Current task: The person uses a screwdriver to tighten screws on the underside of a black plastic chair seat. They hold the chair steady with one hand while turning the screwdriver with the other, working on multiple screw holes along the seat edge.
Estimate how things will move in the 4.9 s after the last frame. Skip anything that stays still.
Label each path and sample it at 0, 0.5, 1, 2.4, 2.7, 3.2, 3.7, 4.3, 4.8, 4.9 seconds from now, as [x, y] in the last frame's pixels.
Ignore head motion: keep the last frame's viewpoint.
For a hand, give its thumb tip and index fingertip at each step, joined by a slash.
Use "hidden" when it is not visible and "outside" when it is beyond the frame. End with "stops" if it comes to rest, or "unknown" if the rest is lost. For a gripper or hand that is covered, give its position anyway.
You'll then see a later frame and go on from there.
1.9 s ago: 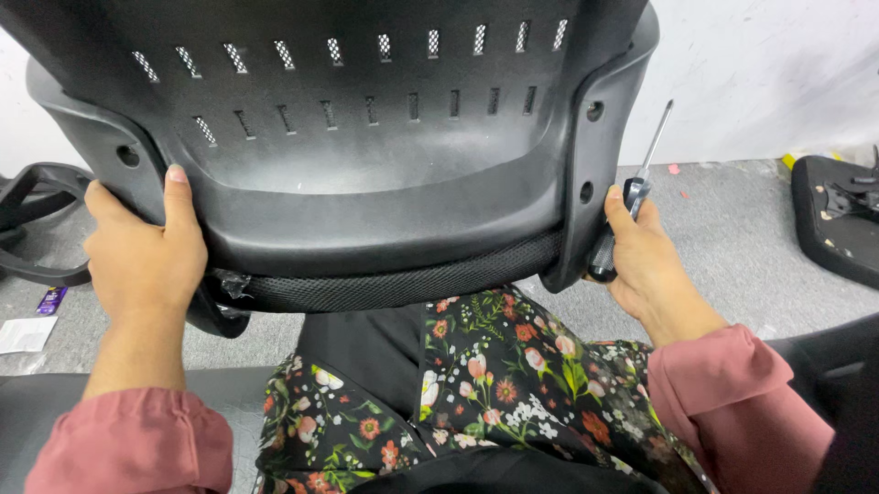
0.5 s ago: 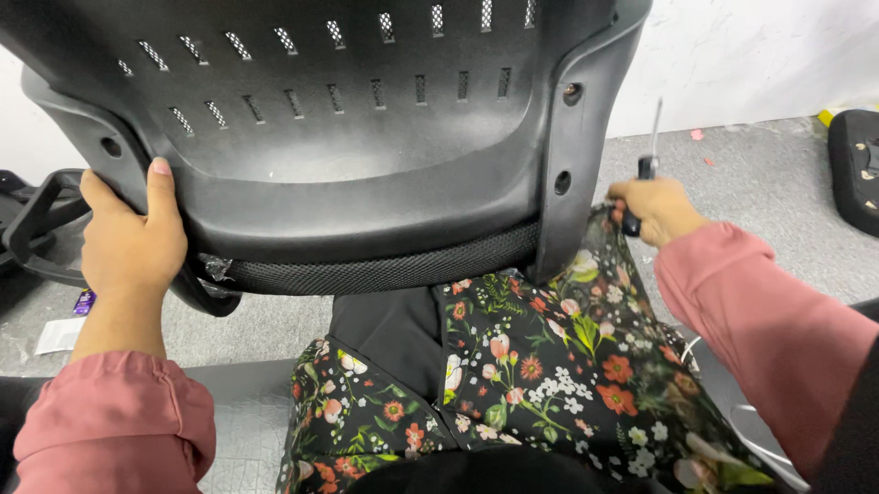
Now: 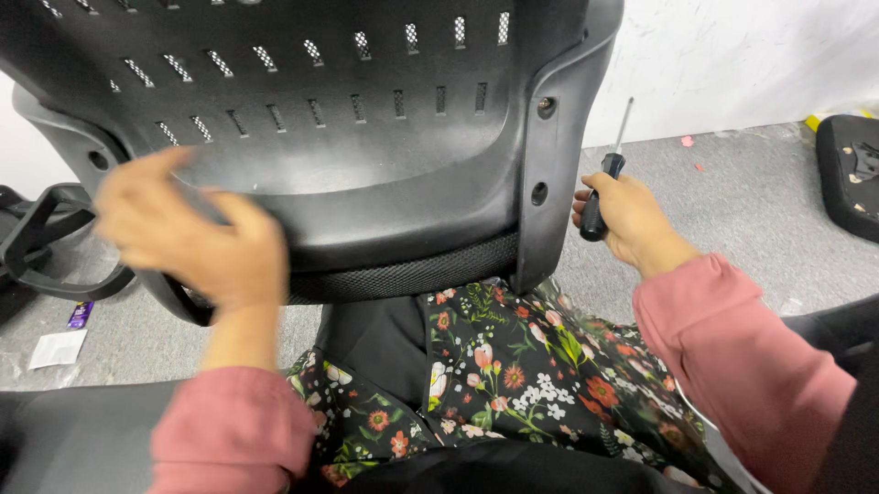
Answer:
black-handled screwdriver: [611, 170] [588, 198] [634, 266] [578, 315] [657, 200] [610, 177] [626, 160] [619, 179] [663, 229] [653, 247]
left hand: [224, 211]/[189, 169] [541, 204]/[509, 199] [567, 278]/[514, 166] [473, 232]/[458, 223] [226, 202]/[136, 213] [193, 202]/[183, 222] [192, 215]/[182, 243] [191, 216]/[183, 246] [433, 210]/[413, 193] [523, 206]/[491, 180]
right hand: [589, 177]/[590, 183] [580, 210]/[569, 218] [653, 281]/[633, 294] [602, 316]/[586, 333] [598, 235]/[624, 233] [570, 193]/[584, 202] [581, 176]/[600, 182] [581, 193]/[591, 202] [657, 248]/[631, 238] [657, 276]/[627, 264]

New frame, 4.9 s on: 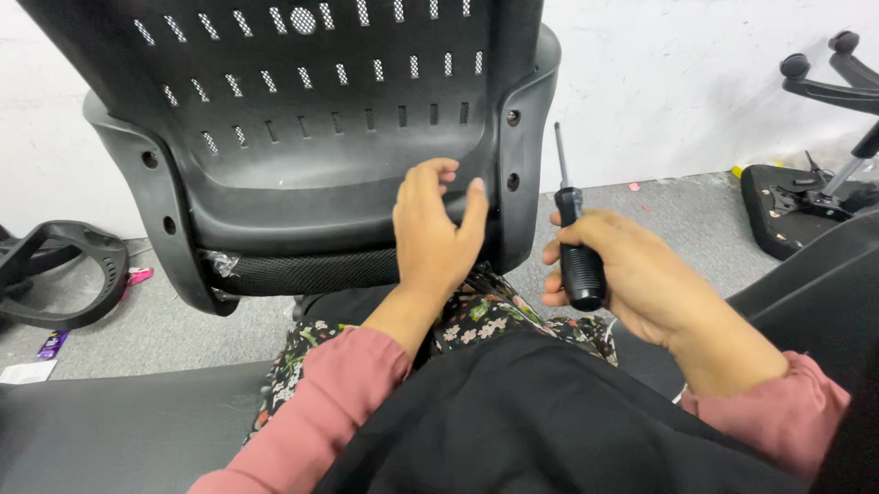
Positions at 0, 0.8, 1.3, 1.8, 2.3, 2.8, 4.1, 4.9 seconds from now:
black-handled screwdriver: [570, 210] [559, 235] [554, 231] stops
left hand: [476, 186]/[452, 169] [534, 235]/[489, 145] [532, 236]/[489, 147] [540, 234]/[489, 148] unknown
right hand: [573, 228]/[556, 228] [570, 236]/[549, 232] [567, 235]/[545, 232] [576, 230]/[557, 223] [579, 228]/[563, 223] [572, 235]/[547, 224] [577, 252]/[555, 227] [597, 252]/[548, 231]

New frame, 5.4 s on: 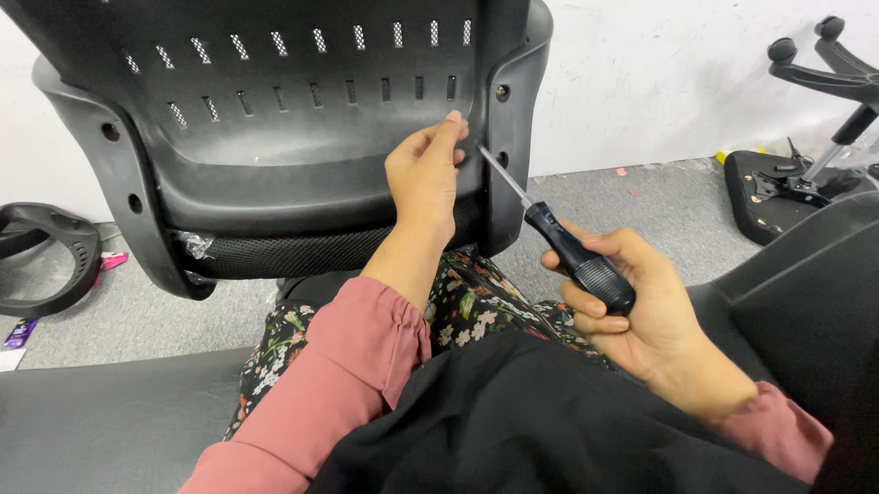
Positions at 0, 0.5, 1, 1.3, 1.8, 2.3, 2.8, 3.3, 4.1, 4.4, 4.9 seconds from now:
black-handled screwdriver: [548, 225] [545, 225] [542, 224] [541, 225] [547, 222] [544, 226] [547, 221] [544, 191] [552, 206] [554, 193] [560, 194]
left hand: [460, 118]/[464, 129] [513, 229]/[479, 137] [515, 232]/[470, 138] [516, 239]/[463, 141] stops
right hand: [599, 244]/[553, 235] [573, 232]/[554, 215] [559, 233]/[541, 215] [563, 234]/[540, 216] [570, 231]/[552, 213] [569, 238]/[552, 216] [571, 231]/[554, 211] [539, 204]/[546, 189] [579, 202]/[552, 212] [593, 188]/[570, 195] [583, 170]/[546, 185]

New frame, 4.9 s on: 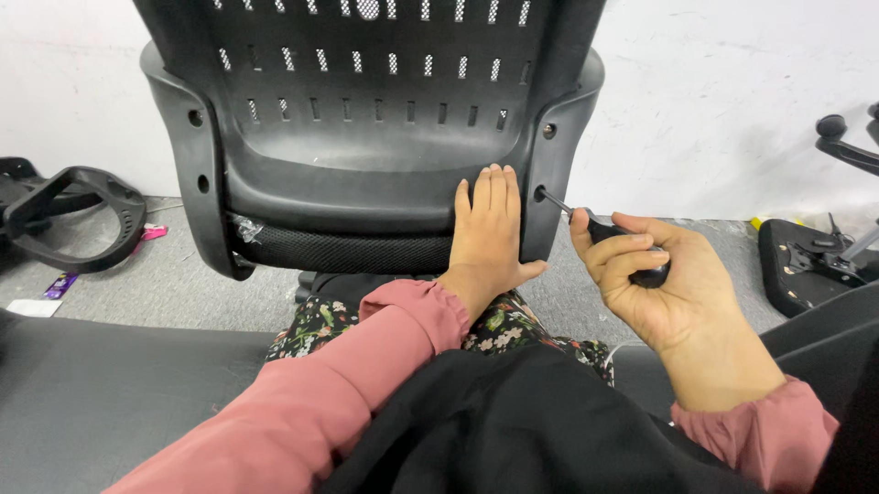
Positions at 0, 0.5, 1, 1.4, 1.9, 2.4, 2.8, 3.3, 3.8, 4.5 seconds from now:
black-handled screwdriver: [595, 228] [595, 229] [596, 231] [593, 236] [595, 237] [588, 240] [581, 241] [581, 241] [572, 239] [581, 240]
right hand: [620, 208]/[582, 217] [628, 226]/[607, 238] [626, 229]/[609, 238] [619, 233]/[603, 243] [621, 235]/[607, 244] [608, 238]/[591, 241] [599, 242]/[575, 230] [587, 245]/[576, 225] [567, 251]/[602, 215] [618, 256]/[581, 267]

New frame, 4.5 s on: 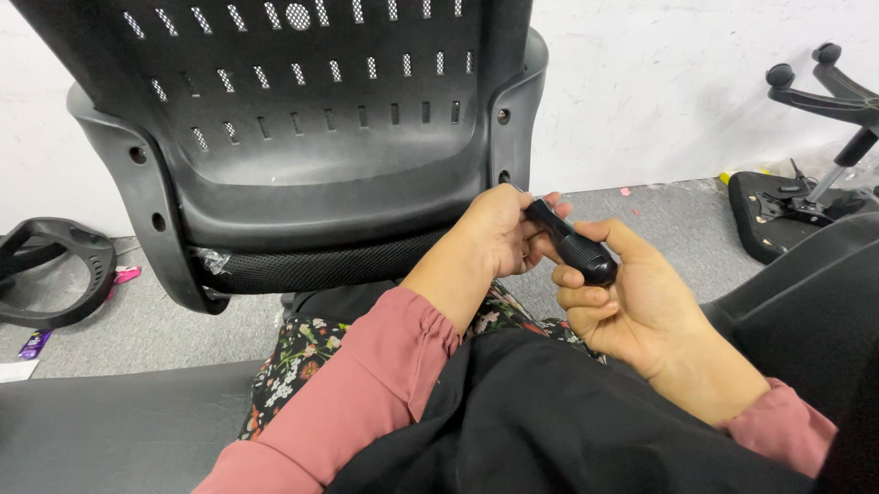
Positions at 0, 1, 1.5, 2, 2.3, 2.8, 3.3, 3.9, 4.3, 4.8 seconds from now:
black-handled screwdriver: [549, 221] [541, 231] [539, 229] [532, 224] [532, 222] [533, 222] [533, 222] [524, 220] [541, 222] [535, 204]
left hand: [527, 195]/[558, 198] [531, 195]/[552, 215] [526, 193]/[549, 210] [530, 183]/[549, 209] [533, 179]/[527, 205] [527, 190]/[532, 209] [522, 191]/[535, 205] [515, 187]/[526, 199] [517, 179]/[533, 194] [503, 219]/[547, 192]
right hand: [584, 231]/[551, 247] [549, 230]/[537, 265] [543, 231]/[530, 267] [538, 235]/[525, 263] [534, 229]/[529, 269] [526, 240]/[534, 268] [521, 248]/[547, 267] [539, 241]/[567, 195] [526, 240]/[535, 198] [515, 231]/[559, 194]

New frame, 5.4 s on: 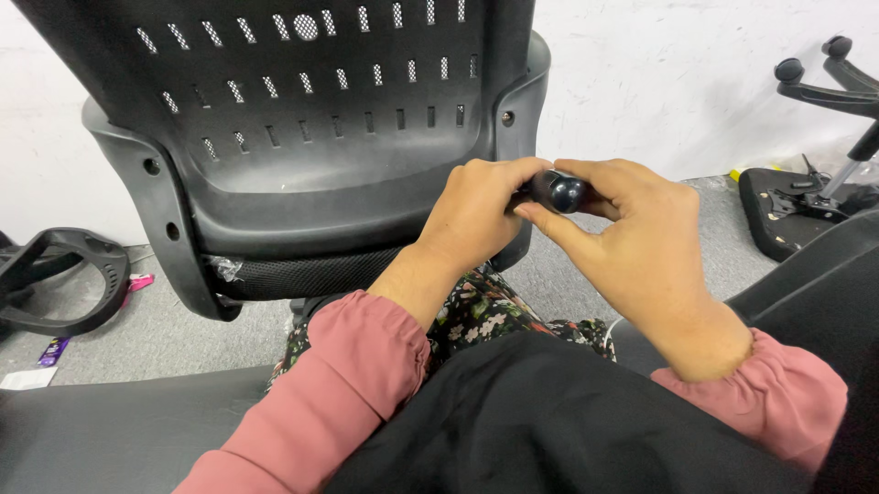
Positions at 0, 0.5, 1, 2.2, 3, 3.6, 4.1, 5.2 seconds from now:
black-handled screwdriver: [547, 188] [548, 184] [552, 185] [564, 168] [555, 154] [560, 198] [582, 213] [554, 233]
left hand: [531, 204]/[554, 172] [529, 198]/[552, 166] [531, 200]/[555, 172] [562, 196]/[583, 147] [573, 181]/[571, 134] [580, 244]/[568, 198] [585, 243]/[586, 206] [513, 248]/[469, 158]
right hand: [528, 211]/[555, 164] [532, 209]/[554, 163] [533, 202]/[561, 160] [564, 199]/[579, 150] [562, 172]/[574, 126] [595, 186]/[582, 187] [620, 188]/[573, 214] [576, 232]/[551, 245]

